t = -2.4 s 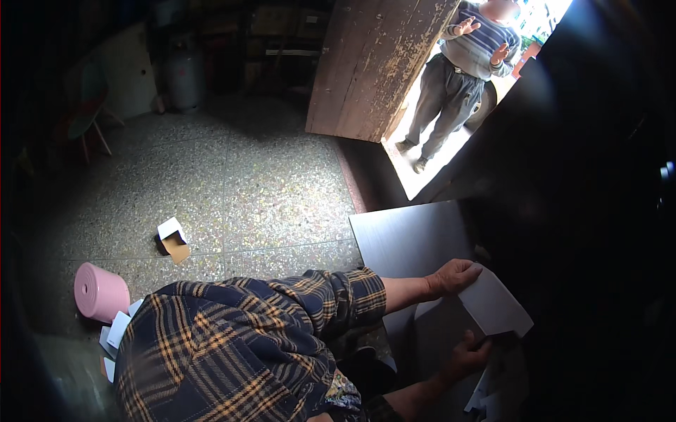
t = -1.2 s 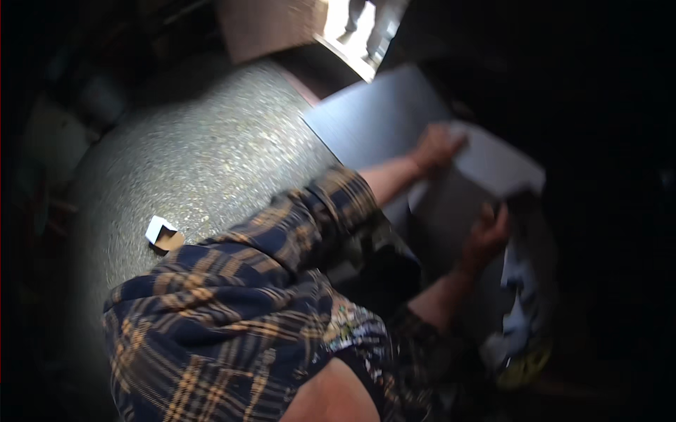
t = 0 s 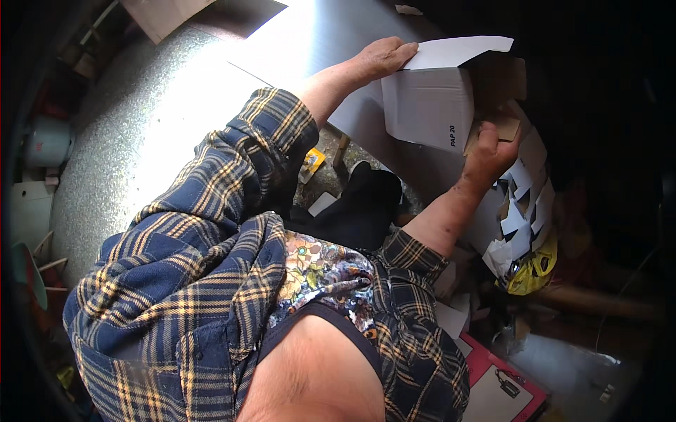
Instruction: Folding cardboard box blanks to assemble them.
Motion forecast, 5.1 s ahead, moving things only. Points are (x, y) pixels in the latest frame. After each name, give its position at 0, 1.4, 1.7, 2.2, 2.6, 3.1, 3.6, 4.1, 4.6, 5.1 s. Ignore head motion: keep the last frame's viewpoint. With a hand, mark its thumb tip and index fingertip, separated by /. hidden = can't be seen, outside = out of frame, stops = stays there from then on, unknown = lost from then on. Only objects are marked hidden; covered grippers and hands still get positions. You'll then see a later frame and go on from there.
white cardboard box with brown inside: (449, 100) (434, 120) (432, 120) (433, 119) (426, 128) (424, 123) (427, 122) (424, 127) (417, 130) (424, 131)
left hand: (419, 48)/(405, 54) (430, 98)/(442, 83) (432, 92)/(441, 81) (429, 90)/(438, 77) (440, 119)/(445, 107) (427, 119)/(431, 111) (433, 112)/(436, 105) (429, 119)/(435, 112) (423, 131)/(447, 93) (424, 126)/(444, 93)
right hand: (488, 123)/(503, 107) (471, 119)/(479, 108) (474, 114)/(483, 100) (446, 115)/(470, 96) (452, 108)/(467, 95) (451, 109)/(457, 99) (448, 105)/(460, 97) (438, 104)/(455, 96) (442, 104)/(453, 95) (428, 95)/(453, 94)

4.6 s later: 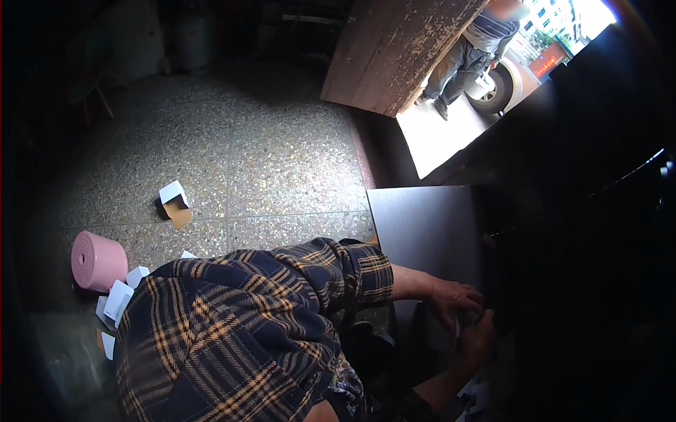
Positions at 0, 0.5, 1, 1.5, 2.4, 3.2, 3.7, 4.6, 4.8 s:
white cardboard box with brown inside: (444, 327) (447, 330) (440, 326) (441, 321) (445, 325) (443, 324) (443, 319) (503, 308) (490, 350)
left hand: (447, 330)/(480, 313) (450, 327)/(478, 312) (439, 326)/(478, 308) (442, 319)/(482, 295) (444, 321)/(482, 297) (449, 325)/(480, 296) (446, 323)/(479, 293) (483, 248)/(479, 249) (484, 296)/(490, 285)
right hand: (472, 318)/(482, 316) (467, 308)/(483, 315) (459, 311)/(474, 317) (460, 304)/(476, 300) (464, 317)/(476, 301) (451, 324)/(476, 302) (447, 322)/(476, 303) (490, 325)/(504, 320) (496, 340)/(496, 318)

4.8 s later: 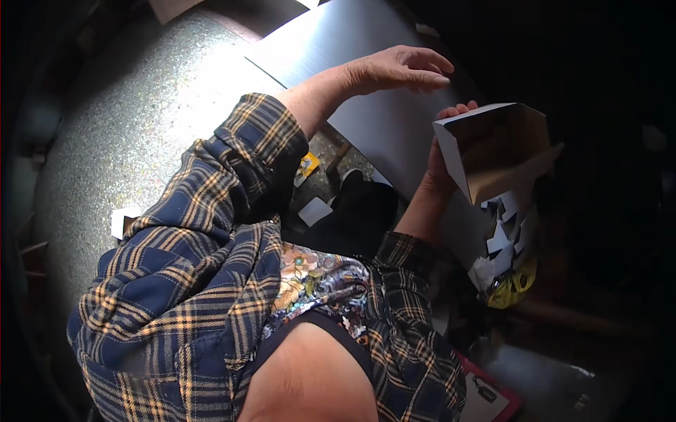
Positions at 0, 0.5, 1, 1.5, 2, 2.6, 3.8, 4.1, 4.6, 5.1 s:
white cardboard box with brown inside: (494, 151) (465, 141) (464, 150) (429, 146) (420, 110) (402, 98) (406, 117) (416, 114) (441, 139) (440, 129)
left hand: (448, 83)/(449, 67) (440, 131)/(452, 102) (456, 118)/(462, 100) (439, 107)/(450, 98) (399, 84)/(408, 78) (412, 56)/(419, 49) (411, 78)/(414, 72) (433, 86)/(427, 79) (466, 122)/(463, 90) (456, 98)/(451, 79)
right hand: (495, 136)/(480, 108) (473, 133)/(458, 102) (468, 133)/(461, 108) (445, 123)/(436, 110) (461, 119)/(462, 101) (441, 112)/(452, 99) (421, 121)/(448, 103) (428, 131)/(460, 116) (452, 149)/(486, 147) (413, 151)/(459, 138)

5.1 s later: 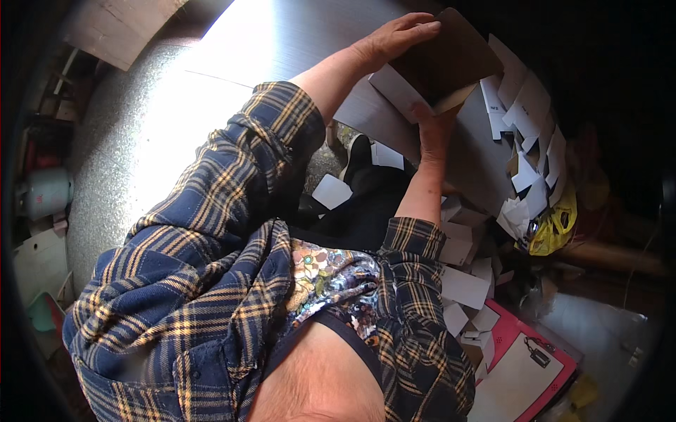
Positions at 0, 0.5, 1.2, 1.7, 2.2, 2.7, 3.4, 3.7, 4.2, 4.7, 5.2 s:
white cardboard box with brown inside: (433, 72) (452, 76) (529, 280) (472, 401) hidden hidden hidden hidden hidden hidden hidden
white cardboard box blank with brown inside: (528, 108) (528, 108) (528, 108) (528, 108) (528, 108) (520, 85) (402, 90) (410, 82) (429, 102) (440, 102) (418, 107)
left hand: (443, 37)/(433, 21) (437, 71)/(430, 39) (511, 235)/(535, 212) (431, 79)/(435, 71) (440, 83)/(440, 65) (434, 83)/(436, 66) (429, 22)/(439, 36) (442, 63)/(450, 58) (436, 58)/(443, 50) (431, 53)/(436, 51) (414, 74)/(416, 73)
right hand: (417, 105)/(461, 80) (441, 105)/(457, 91) (434, 92)/(438, 84) (420, 79)/(421, 70) (500, 127)/(522, 140) (508, 109)/(511, 110) (464, 136)/(483, 128) (465, 138)/(500, 137) (483, 150)/(519, 151) (498, 163)/(511, 136) (472, 129)/(485, 102)

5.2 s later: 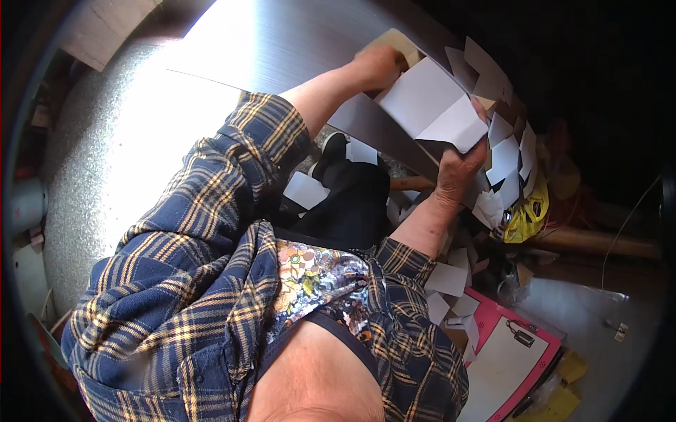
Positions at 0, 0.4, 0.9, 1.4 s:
white cardboard box blank with brown inside: (428, 100) (431, 90) (431, 87) (412, 85)
left hand: (397, 74)/(398, 73) (425, 37)/(432, 57) (408, 22)/(419, 44) (409, 34)/(422, 58)
right hand: (453, 125)/(467, 101) (460, 129)/(471, 108) (469, 133)/(463, 110) (419, 114)/(415, 111)

